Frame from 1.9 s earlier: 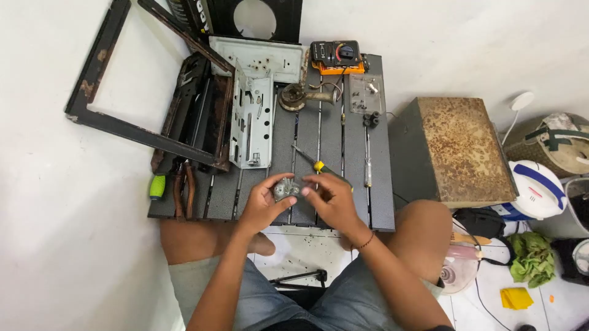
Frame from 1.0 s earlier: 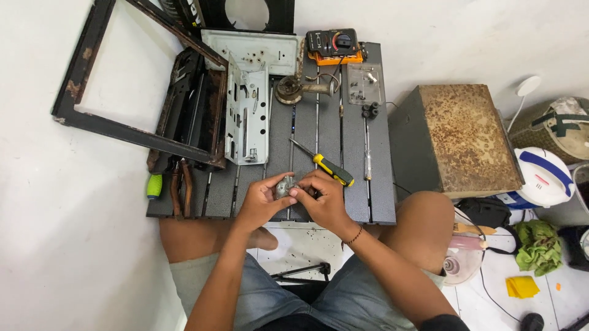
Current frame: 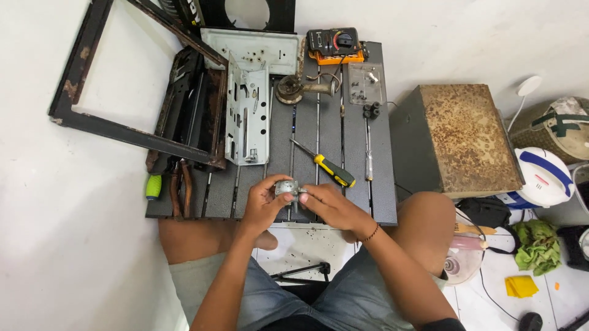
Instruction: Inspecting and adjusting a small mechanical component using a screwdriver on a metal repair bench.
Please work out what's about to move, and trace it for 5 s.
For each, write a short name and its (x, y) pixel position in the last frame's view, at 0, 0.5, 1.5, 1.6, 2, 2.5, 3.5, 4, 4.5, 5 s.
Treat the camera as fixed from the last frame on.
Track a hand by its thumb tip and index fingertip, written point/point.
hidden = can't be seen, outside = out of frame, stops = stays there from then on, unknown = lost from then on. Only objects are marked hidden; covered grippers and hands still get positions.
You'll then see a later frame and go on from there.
gray metal valve body: (286, 188) (281, 188) (280, 184) (280, 183) (279, 184) (276, 184) stops
left hand: (294, 195)/(292, 179) (289, 186)/(287, 181) (292, 191)/(289, 166) (291, 189)/(290, 165) (289, 185)/(291, 169) (284, 183)/(284, 169) (276, 179)/(281, 172) (279, 178)/(284, 171) (283, 181)/(284, 172) (285, 181)/(284, 171)
right hand: (303, 192)/(306, 208) (289, 200)/(299, 213) (298, 181)/(300, 175) (299, 180)/(302, 173) (297, 184)/(292, 171) (290, 197)/(293, 163) (283, 182)/(290, 200) (284, 187)/(290, 195) (287, 187)/(287, 183) (287, 188)/(288, 180)

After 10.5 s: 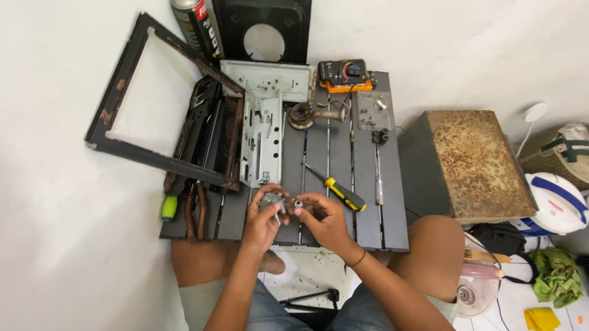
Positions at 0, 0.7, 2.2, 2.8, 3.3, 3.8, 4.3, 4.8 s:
gray metal valve body: (272, 202) (277, 199) (288, 201) (292, 203) (287, 201) stops
small round metal fitting: (298, 204) (335, 183) (393, 115) (386, 117) (374, 123) stops
clear-handled tester screwdriver: (378, 182) (378, 182) (378, 182) (378, 182) (378, 182) (378, 182) (355, 164) (306, 187)
left hand: (277, 205)/(276, 189) (265, 193)/(284, 188) (284, 201)/(294, 191) (288, 201)/(300, 191) (281, 199)/(291, 188) (284, 202)/(295, 190) (282, 204)/(293, 188) (279, 212)/(292, 192)
right hand: (294, 208)/(295, 196) (335, 188)/(336, 179) (390, 117)/(391, 111) (384, 118)/(383, 112) (331, 196)/(344, 182) (387, 160)/(395, 167) (367, 168)/(361, 158) (300, 185)/(305, 183)

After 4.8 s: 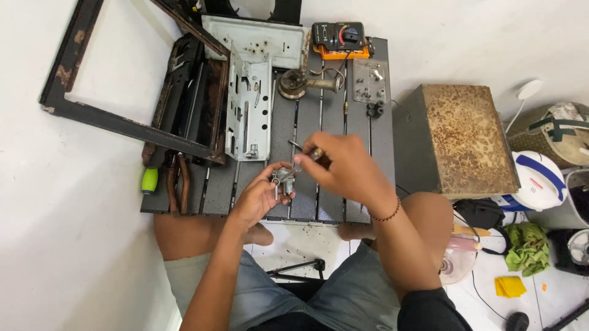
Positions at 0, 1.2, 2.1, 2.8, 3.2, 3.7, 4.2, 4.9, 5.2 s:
gray metal valve body: (283, 178) (275, 190) (278, 191) (281, 190) (283, 187) (287, 178) stops
clear-handled tester screwdriver: (305, 161) (278, 167) (283, 165) (286, 163) (290, 157) (307, 181) (313, 169) (315, 167) (315, 164)
left hand: (273, 187)/(287, 166) (274, 187)/(282, 177) (278, 181)/(287, 168) (278, 184)/(287, 171) (278, 180)/(290, 164) (284, 181)/(301, 168) stops
right hand: (298, 159)/(304, 156) (268, 171)/(273, 165) (270, 165)/(273, 164) (272, 162)/(275, 165) (276, 158)/(281, 159) (293, 182)/(293, 177) (298, 169)/(299, 166) (301, 171)/(302, 167) (304, 167)/(304, 163)

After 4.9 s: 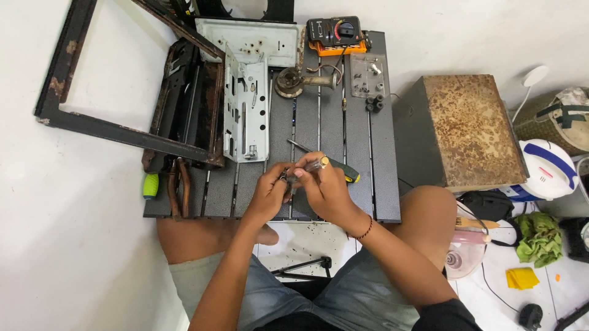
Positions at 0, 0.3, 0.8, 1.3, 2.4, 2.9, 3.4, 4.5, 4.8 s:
gray metal valve body: (288, 181) (287, 180) (282, 178) (285, 180) (279, 175) (282, 172) (284, 172) stops
clear-handled tester screwdriver: (310, 166) (310, 164) (309, 183) (321, 173) (336, 150) stops
left hand: (282, 182)/(297, 170) (281, 182)/(297, 171) (277, 182)/(293, 167) (278, 183)/(293, 170) (275, 177)/(287, 160) (281, 179)/(284, 152) (287, 176)/(287, 156) (285, 182)/(278, 154) (291, 178)/(284, 157)
right hand: (297, 171)/(297, 167) (299, 167)/(300, 163) (289, 177)/(291, 173) (304, 170)/(305, 164) (290, 179)/(283, 171) (288, 174)/(282, 167) (296, 177)/(292, 168) (295, 172)/(293, 166) (299, 170)/(296, 164)

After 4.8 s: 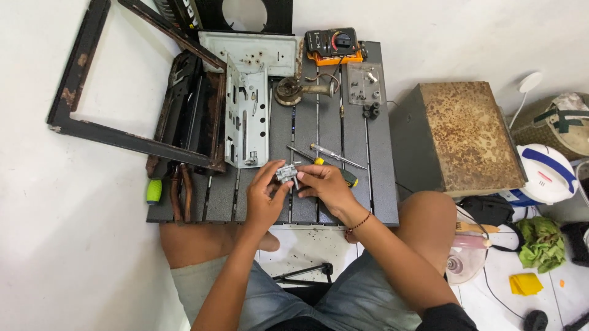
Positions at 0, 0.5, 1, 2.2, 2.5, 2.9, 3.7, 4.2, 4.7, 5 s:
left hand: (290, 183)/(283, 162) (293, 174)/(296, 145) (292, 175)/(287, 154) (266, 177)/(277, 162) stops
right hand: (297, 175)/(295, 169) (301, 172)/(297, 168) (301, 170)/(297, 166) (308, 166)/(300, 164) (333, 148)/(326, 145) (390, 104)/(387, 103) (378, 84)/(374, 83) (382, 95)/(380, 91) (388, 82)/(385, 78) (382, 81)/(379, 78)

